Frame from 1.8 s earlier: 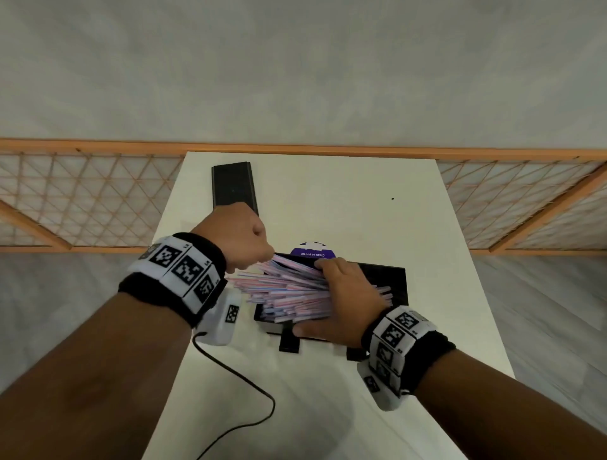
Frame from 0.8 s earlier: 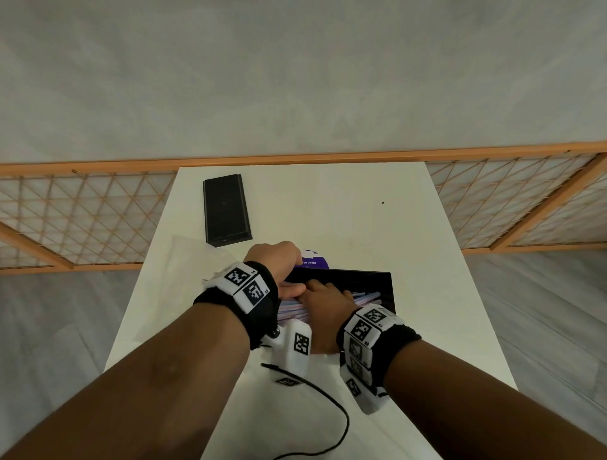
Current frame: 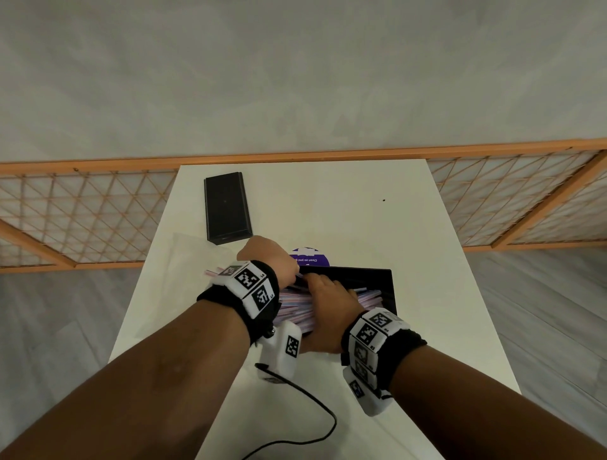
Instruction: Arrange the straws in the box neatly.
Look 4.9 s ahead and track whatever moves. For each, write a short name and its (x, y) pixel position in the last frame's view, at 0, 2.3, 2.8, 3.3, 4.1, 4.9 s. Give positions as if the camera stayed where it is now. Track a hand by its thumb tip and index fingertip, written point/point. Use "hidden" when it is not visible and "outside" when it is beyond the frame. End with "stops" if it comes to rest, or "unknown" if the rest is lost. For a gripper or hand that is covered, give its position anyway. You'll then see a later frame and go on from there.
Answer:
bundle of pink, blue and white straws: (303, 304) (356, 294) (327, 305) (295, 317) (264, 305) (265, 303)
left hand: (295, 257)/(287, 258) (305, 253)/(300, 251) unknown
right hand: (289, 348)/(300, 283) (296, 311)/(290, 290) unknown

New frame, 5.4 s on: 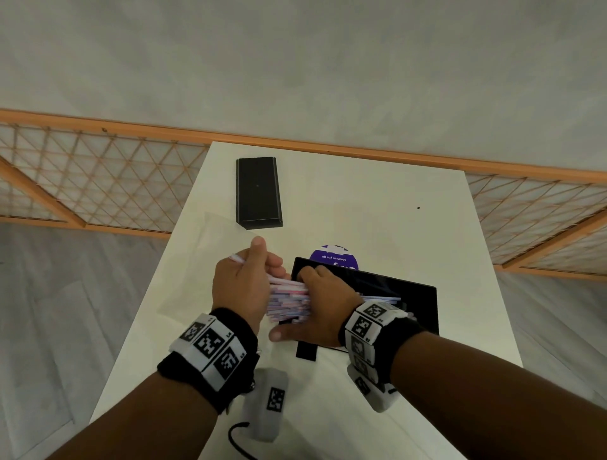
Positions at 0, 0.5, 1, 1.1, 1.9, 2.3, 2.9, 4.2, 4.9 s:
bundle of pink, blue and white straws: (298, 300) (309, 300) (323, 301) (331, 302) (333, 309) (333, 310) (332, 302) (335, 325) (346, 324)
open black rectangular box: (360, 305) (360, 305) (360, 305) (360, 305) (360, 305) (366, 316) (360, 315) stops
left hand: (254, 235)/(279, 264) (269, 237)/(277, 254) (271, 234)/(288, 250) (275, 238)/(294, 248) (277, 237)/(287, 252) (293, 241)/(296, 250) (293, 242)/(304, 261) (289, 248)/(312, 257) (337, 284)/(336, 287)
right hand: (269, 337)/(297, 292) (283, 340)/(305, 294) (298, 340)/(317, 278) (330, 332)/(343, 288) (319, 350)/(345, 301) (343, 373)/(339, 311) (315, 341)/(341, 304) (326, 374)/(334, 305) (331, 368)/(347, 300)

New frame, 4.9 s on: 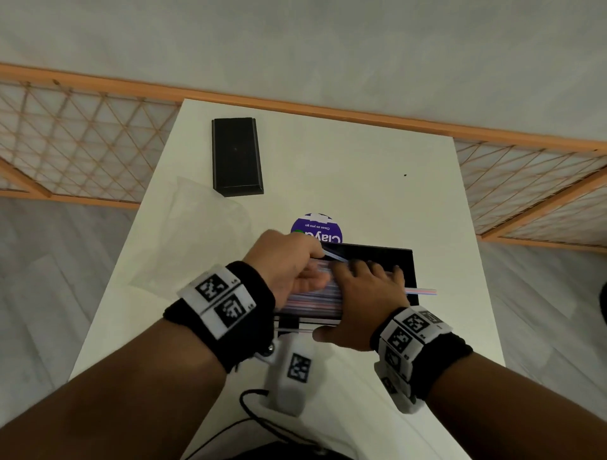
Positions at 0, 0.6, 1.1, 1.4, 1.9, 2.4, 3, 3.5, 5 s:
left hand: (318, 251)/(317, 254) (293, 234)/(299, 243) (282, 251)/(287, 267) (307, 261)/(301, 226) (328, 327)/(336, 246) (311, 325)/(321, 282) (314, 327)/(317, 281) (317, 328)/(320, 282) (320, 330)/(321, 290)
right hand: (312, 336)/(330, 268) (315, 327)/(325, 269) (319, 327)/(344, 274) (307, 333)/(331, 260) (316, 336)/(323, 274) (330, 334)/(340, 282) (331, 336)/(343, 288) (331, 334)/(340, 289) (334, 336)/(334, 298)

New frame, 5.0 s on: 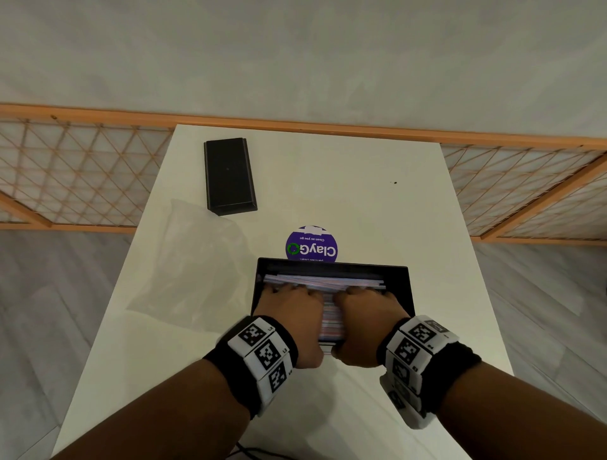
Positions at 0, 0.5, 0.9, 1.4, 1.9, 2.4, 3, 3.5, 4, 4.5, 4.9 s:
left hand: (318, 343)/(318, 302) (315, 344)/(310, 300) (317, 348)/(315, 304) (319, 347)/(316, 297) (318, 347)/(315, 305) (318, 347)/(311, 310) (322, 349)/(314, 314) (314, 352)/(312, 313) (308, 346)/(314, 308) (310, 343)/(313, 311) (308, 347)/(310, 313)
right hand: (332, 348)/(331, 309) (330, 345)/(340, 307) (328, 351)/(337, 311) (321, 353)/(325, 299) (325, 353)/(321, 306) (325, 352)/(327, 318) (323, 352)/(328, 322) (329, 355)/(332, 326) (332, 353)/(324, 318) (331, 353)/(326, 322) (331, 353)/(327, 328)

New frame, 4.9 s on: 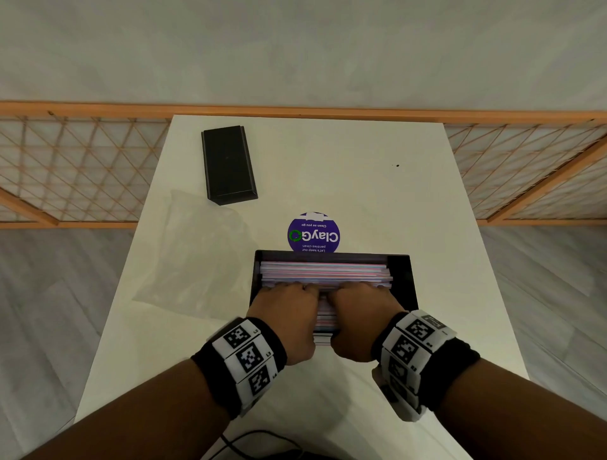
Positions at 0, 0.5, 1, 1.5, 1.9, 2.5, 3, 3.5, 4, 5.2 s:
left hand: (311, 331)/(313, 298) (317, 332)/(315, 301) (316, 329)/(312, 297) (315, 330)/(311, 294) (316, 329)/(311, 299) (306, 331)/(307, 312) (313, 335)/(318, 305) (314, 330)/(315, 308) (316, 330)/(319, 308) (313, 335)/(313, 315)
right hand: (335, 336)/(330, 311) (332, 339)/(324, 308) (341, 335)/(337, 303) (341, 336)/(339, 303) (340, 336)/(334, 303) (345, 335)/(345, 317) (344, 336)/(327, 310) (344, 336)/(337, 315) (341, 336)/(331, 318) (340, 339)/(339, 326)

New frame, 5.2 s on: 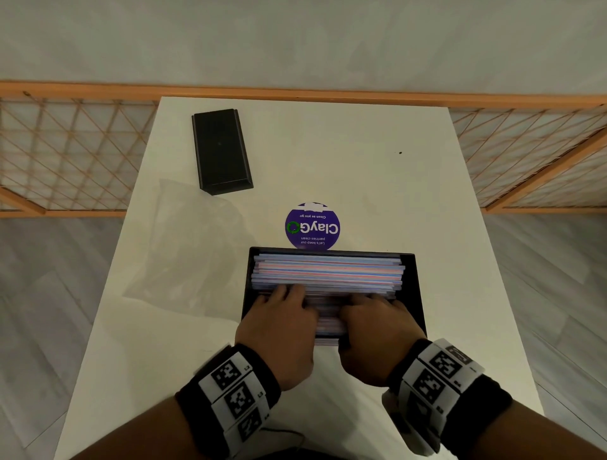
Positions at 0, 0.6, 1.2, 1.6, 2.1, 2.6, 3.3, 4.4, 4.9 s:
bundle of pink, blue and white straws: (328, 289) (328, 290) (326, 289) (328, 288) (329, 288) (333, 290) (330, 291) (338, 299) (330, 293)
left hand: (313, 334)/(313, 313) (315, 336)/(311, 313) (317, 342)/(328, 314) (318, 338)/(316, 319) (310, 354)/(312, 329) (304, 349)/(312, 258) (311, 341)/(312, 260) (292, 267)/(306, 246) (283, 257)/(301, 239)
right hand: (342, 339)/(340, 324) (343, 340)/(340, 325) (340, 341)/(327, 320) (337, 344)/(334, 327) (336, 337)/(329, 318) (330, 349)/(323, 334) (307, 354)/(322, 299) (356, 392)/(353, 376) (298, 351)/(322, 298)

